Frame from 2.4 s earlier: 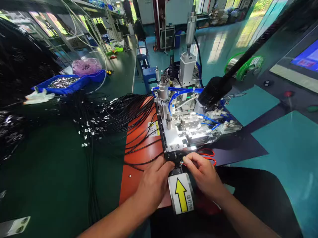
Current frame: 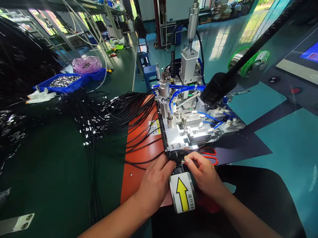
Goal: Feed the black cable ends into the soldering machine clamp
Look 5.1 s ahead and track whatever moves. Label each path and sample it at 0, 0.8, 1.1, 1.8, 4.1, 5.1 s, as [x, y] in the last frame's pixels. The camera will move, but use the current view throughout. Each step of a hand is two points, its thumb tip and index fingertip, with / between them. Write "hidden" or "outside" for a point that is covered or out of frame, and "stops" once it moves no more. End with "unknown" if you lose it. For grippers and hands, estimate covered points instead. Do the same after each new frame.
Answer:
black cable with stripped end: [140, 168] [140, 167] [140, 167] [140, 167] [143, 159] [143, 159]
bundle of black cables with connectors: [134, 106] [134, 106] [134, 106] [134, 106] [134, 106] [127, 105]
bunch of black cables with stripped ends: [93, 185] [93, 185] [93, 185] [93, 185] [105, 195] hidden
left hand: [170, 168]/[175, 169] [169, 170]/[176, 167] [168, 170]/[176, 164] [170, 171]/[176, 165] [95, 162]/[85, 167] [159, 98]/[157, 94]
right hand: [185, 158]/[187, 167] [187, 162]/[188, 170] [187, 162]/[188, 169] [188, 161]/[184, 162] outside/[127, 216] unknown

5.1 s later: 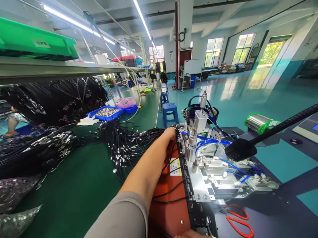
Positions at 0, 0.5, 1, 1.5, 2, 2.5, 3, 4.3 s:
bundle of black cables with connectors: [152, 138] [154, 141] [163, 152] [165, 157] [165, 157] [169, 154] [168, 152] [168, 155]

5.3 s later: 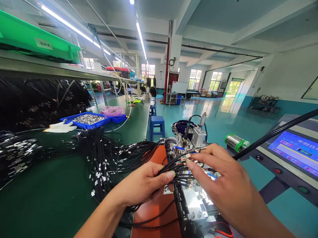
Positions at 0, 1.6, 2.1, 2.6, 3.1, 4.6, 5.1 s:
bundle of black cables with connectors: [173, 171] [146, 142] [129, 149] [145, 152] stops
left hand: [175, 173]/[172, 191] [156, 127]/[153, 124] [162, 140]/[160, 135] outside outside [133, 231]/[133, 230] outside

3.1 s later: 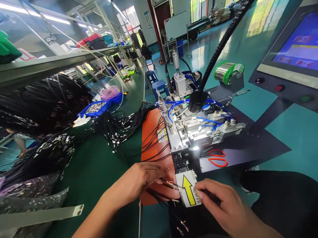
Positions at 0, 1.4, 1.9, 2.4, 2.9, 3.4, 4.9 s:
black cable with stripped end: hidden [145, 186] [145, 171] [148, 174] stops
bunch of black cables with stripped ends: [144, 185] [129, 174] stops
left hand: [160, 179]/[169, 185] [125, 166]/[127, 166] [182, 171]/[186, 174] [180, 171]/[181, 176] [180, 170]/[180, 177] [180, 170]/[178, 178] [180, 171]/[177, 179]
right hand: [199, 192]/[197, 199] [175, 226]/[166, 208] [202, 171]/[201, 166] [198, 173]/[194, 163] [195, 174]/[189, 162] [195, 178]/[188, 162] [191, 169]/[190, 171]

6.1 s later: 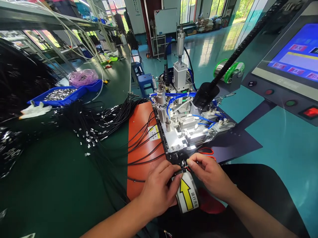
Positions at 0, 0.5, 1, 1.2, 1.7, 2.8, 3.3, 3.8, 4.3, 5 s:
black cable with stripped end: [139, 181] [138, 180] [138, 180] [138, 179] [139, 179] [139, 180] [139, 179] [139, 180] [137, 180] [147, 168]
left hand: [179, 175]/[182, 170] [171, 169]/[179, 167] [172, 169]/[179, 167] [171, 169]/[179, 167] [171, 171]/[178, 168] [172, 171]/[178, 168] [171, 170]/[179, 168] [173, 170]/[180, 168] [170, 170]/[175, 170] [160, 166]/[168, 164]
right hand: [189, 160]/[190, 170] [186, 157]/[187, 166] [186, 157]/[188, 166] [186, 157]/[187, 166] [185, 157]/[187, 166] [187, 162]/[188, 170] [189, 159]/[185, 161] [188, 159]/[185, 164] [188, 158]/[187, 164] [163, 229]/[172, 237]

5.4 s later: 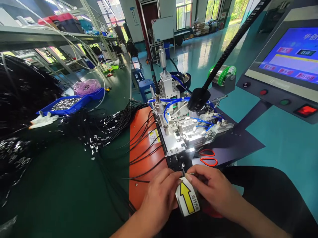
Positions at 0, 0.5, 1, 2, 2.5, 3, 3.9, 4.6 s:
left hand: [178, 182]/[184, 176] [178, 178]/[182, 177] [176, 176]/[179, 181] [179, 180]/[182, 184] [178, 181]/[182, 185] [180, 181]/[183, 185] [178, 179]/[180, 187] [177, 180]/[179, 184]
right hand: [187, 176]/[186, 182] [195, 181]/[191, 167] [194, 185]/[186, 169] [195, 165]/[194, 169] [188, 171]/[188, 172] [188, 174]/[189, 176] [188, 173]/[190, 177] [190, 167]/[192, 175]

